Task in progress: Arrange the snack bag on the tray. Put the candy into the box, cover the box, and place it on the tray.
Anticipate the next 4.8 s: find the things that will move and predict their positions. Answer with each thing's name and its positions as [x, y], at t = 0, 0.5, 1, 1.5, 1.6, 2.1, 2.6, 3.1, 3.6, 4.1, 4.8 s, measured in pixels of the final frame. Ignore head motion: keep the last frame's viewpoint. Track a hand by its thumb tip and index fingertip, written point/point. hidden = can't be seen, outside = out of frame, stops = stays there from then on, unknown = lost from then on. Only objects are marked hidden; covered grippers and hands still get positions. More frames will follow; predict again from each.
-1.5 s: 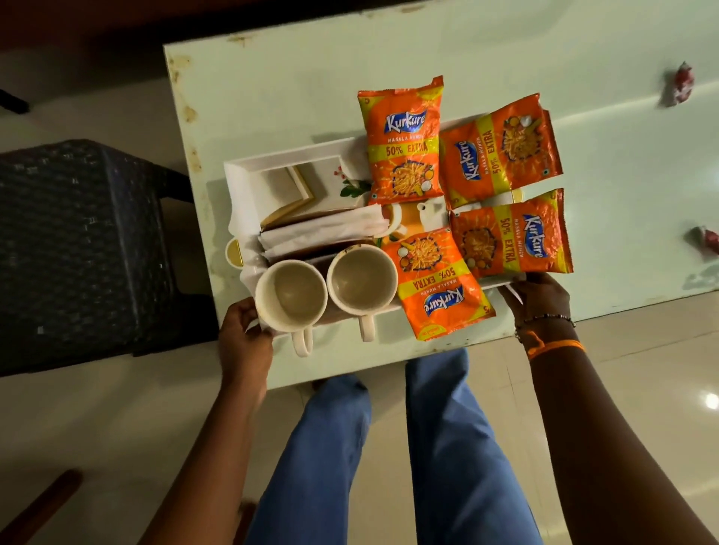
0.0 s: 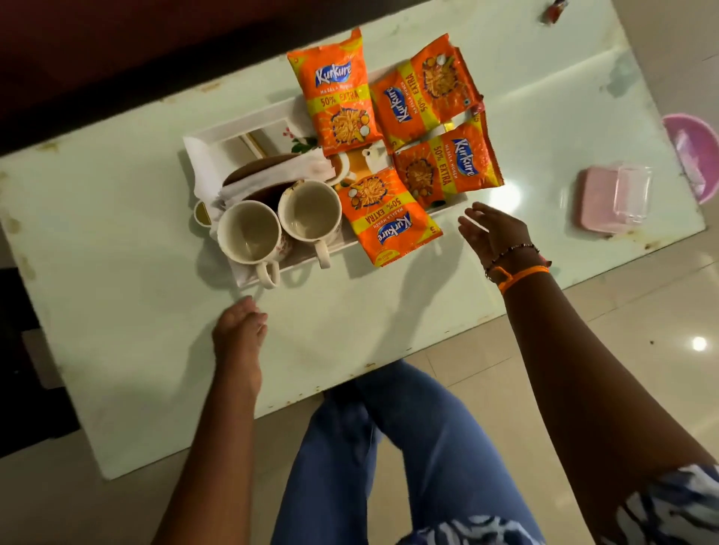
clear plastic box: [621, 197] [621, 197] [614, 195] [573, 197] [557, 210] [552, 223] [533, 222] [549, 196] [535, 138] [517, 109] [557, 79]
pink box lid: [604, 200] [604, 200] [602, 200] [566, 183] [551, 196] [552, 195] [562, 192] stops
red wrapped candy: [533, 258] [533, 258] [533, 258] [533, 258] [533, 258] [533, 258] [533, 258] [563, 213] [530, 140] [512, 112] [560, 81]
red wrapped candy: [475, 112] [475, 112] [475, 112] [475, 112] [475, 112] [475, 112] [475, 112] [475, 112] [475, 112] [513, 111] [545, 81]
left hand: [263, 318]/[257, 298] [456, 293]/[466, 288] [579, 214]/[592, 210] [588, 187]/[515, 176] [584, 202]/[513, 176] [574, 226]/[531, 187] [545, 251]/[511, 192] [549, 235]/[542, 162] [548, 172]/[524, 106] [533, 140]/[497, 84] [565, 116]/[543, 48]
right hand: [476, 218]/[469, 206] [610, 220]/[605, 206] [594, 183]/[621, 152] [604, 184]/[593, 172] [601, 177]/[586, 172] [592, 170]/[570, 186] [566, 211]/[567, 196] [562, 213]/[558, 197] [582, 111]/[576, 105] [523, 111]/[507, 106] [561, 45]/[548, 27]

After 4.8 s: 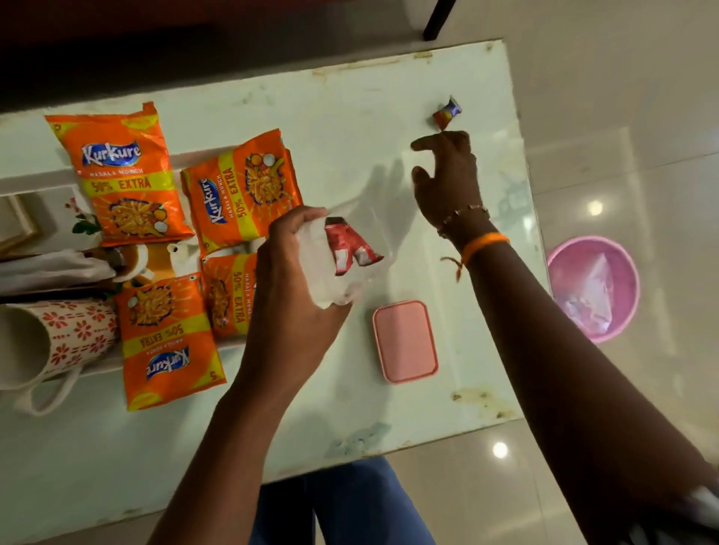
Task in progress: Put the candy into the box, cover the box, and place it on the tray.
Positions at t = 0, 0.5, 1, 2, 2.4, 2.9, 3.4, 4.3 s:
clear plastic box: [346, 252] [353, 269] [341, 286] [302, 335] [325, 354] [252, 393] outside outside
pink box lid: [404, 340] [404, 340] [404, 340] [450, 330] [365, 339] [258, 388] outside outside
red wrapped candy: [362, 247] [371, 263] [358, 282] [339, 346] hidden hidden hidden hidden
red wrapped candy: [339, 245] [350, 262] [341, 279] [314, 337] hidden hidden hidden hidden
brown and blue wrapped candy: [446, 113] [457, 108] [393, 261] [299, 337] hidden hidden hidden hidden
left hand: [366, 291]/[324, 211] [384, 312]/[342, 229] [366, 321]/[326, 241] [306, 384]/[256, 293] [331, 400]/[291, 295] [259, 429]/[196, 313] outside outside
right hand: [423, 171]/[415, 142] [457, 158]/[437, 106] [384, 264]/[382, 248] [444, 326]/[478, 297] [369, 392]/[390, 300] [268, 452]/[278, 340] outside outside

